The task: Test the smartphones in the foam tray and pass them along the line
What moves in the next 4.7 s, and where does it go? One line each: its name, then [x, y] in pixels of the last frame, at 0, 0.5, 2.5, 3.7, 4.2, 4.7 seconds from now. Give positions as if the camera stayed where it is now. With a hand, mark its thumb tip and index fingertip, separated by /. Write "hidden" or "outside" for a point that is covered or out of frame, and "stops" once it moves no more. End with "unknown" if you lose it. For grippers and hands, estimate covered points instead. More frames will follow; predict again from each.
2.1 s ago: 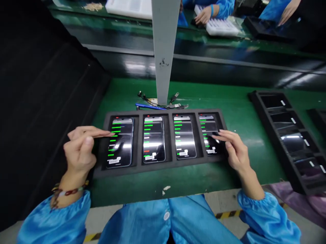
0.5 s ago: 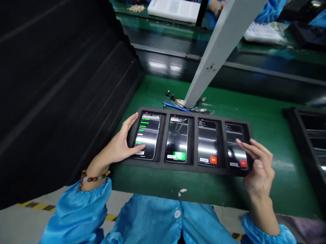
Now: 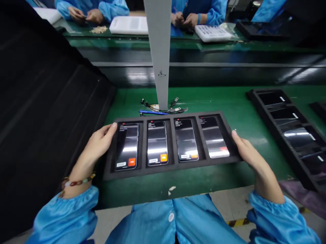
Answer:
black foam phone tray: [171, 142] [232, 126] hidden hidden [279, 107] [279, 107]
black foam phone tray: hidden hidden hidden hidden [54, 158] [180, 137]
smartphone: hidden hidden hidden hidden [98, 156] [196, 135]
smartphone: hidden hidden hidden hidden [163, 150] [218, 131]
left hand: [118, 123]/[117, 128] [188, 112]/[189, 123] [242, 193]/[234, 192] outside unknown
right hand: [233, 132]/[226, 144] [319, 142]/[267, 124] unknown

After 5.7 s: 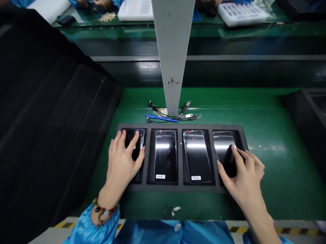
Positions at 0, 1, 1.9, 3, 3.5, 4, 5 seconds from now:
left hand: [142, 148]/[139, 132] [143, 147]/[139, 132] [173, 151]/[172, 136] [146, 156]/[150, 144] [131, 152]/[135, 141] [157, 152]/[160, 139] [167, 135]/[161, 135]
right hand: [220, 162]/[232, 145] [218, 163]/[231, 150] [189, 169]/[195, 159] [219, 177]/[211, 161] [221, 154]/[217, 139] [236, 159]/[236, 145] [246, 157]/[242, 146]

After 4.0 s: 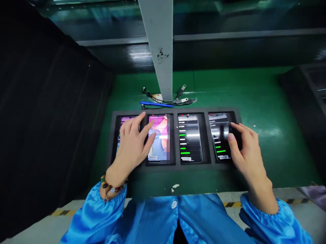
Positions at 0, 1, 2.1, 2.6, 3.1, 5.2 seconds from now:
smartphone: [222, 137] [222, 137] [226, 145] stops
left hand: [153, 136]/[155, 124] [161, 119]/[156, 121] [140, 137]/[150, 129] [162, 132]/[166, 126] [155, 125]/[157, 125] [138, 150]/[145, 145]
right hand: [229, 137]/[230, 124] [239, 134]/[236, 125] [216, 153]/[224, 135] [186, 154]/[194, 133] [202, 150]/[207, 129] unknown

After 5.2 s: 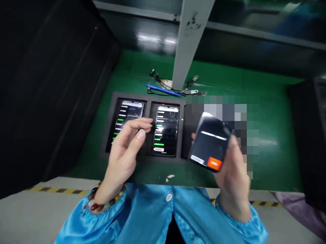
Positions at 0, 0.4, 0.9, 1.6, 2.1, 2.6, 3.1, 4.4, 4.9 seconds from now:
left hand: [143, 131]/[151, 127] [146, 131]/[151, 127] [147, 133]/[152, 125] [129, 136]/[128, 126] [147, 136]/[149, 126] [91, 120]/[94, 114] [96, 115]/[100, 115] [105, 117]/[109, 117] [105, 117]/[108, 117]

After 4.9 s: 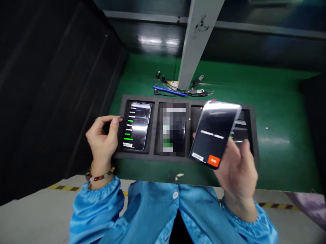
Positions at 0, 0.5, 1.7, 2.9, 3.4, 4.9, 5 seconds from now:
smartphone: [137, 126] [137, 126] [137, 126] [137, 126] [139, 128] hidden [150, 146]
smartphone: [174, 130] [174, 130] [174, 130] [181, 142] [182, 138] stops
smartphone: [215, 134] [204, 138] stops
left hand: [117, 118]/[119, 118] [119, 118]/[119, 116] [157, 105]/[165, 113] [173, 131]/[175, 129] [133, 127]/[127, 118] unknown
right hand: [246, 140]/[213, 122] [228, 156]/[235, 129] [259, 162]/[272, 145] [293, 165]/[270, 150] [294, 166]/[267, 150] [222, 178]/[215, 163] [252, 169]/[245, 151]

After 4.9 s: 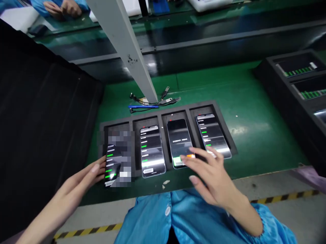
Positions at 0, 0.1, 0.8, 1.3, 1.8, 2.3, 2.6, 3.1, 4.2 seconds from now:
smartphone: hidden [118, 160] [116, 154] stops
right hand: [194, 174]/[183, 161] [216, 158]/[207, 143] [228, 135]/[212, 126] [190, 142]/[180, 136] [211, 141]/[199, 129] [230, 147]/[214, 135] [228, 143]/[213, 131] [212, 134]/[201, 124] [156, 165]/[145, 161]

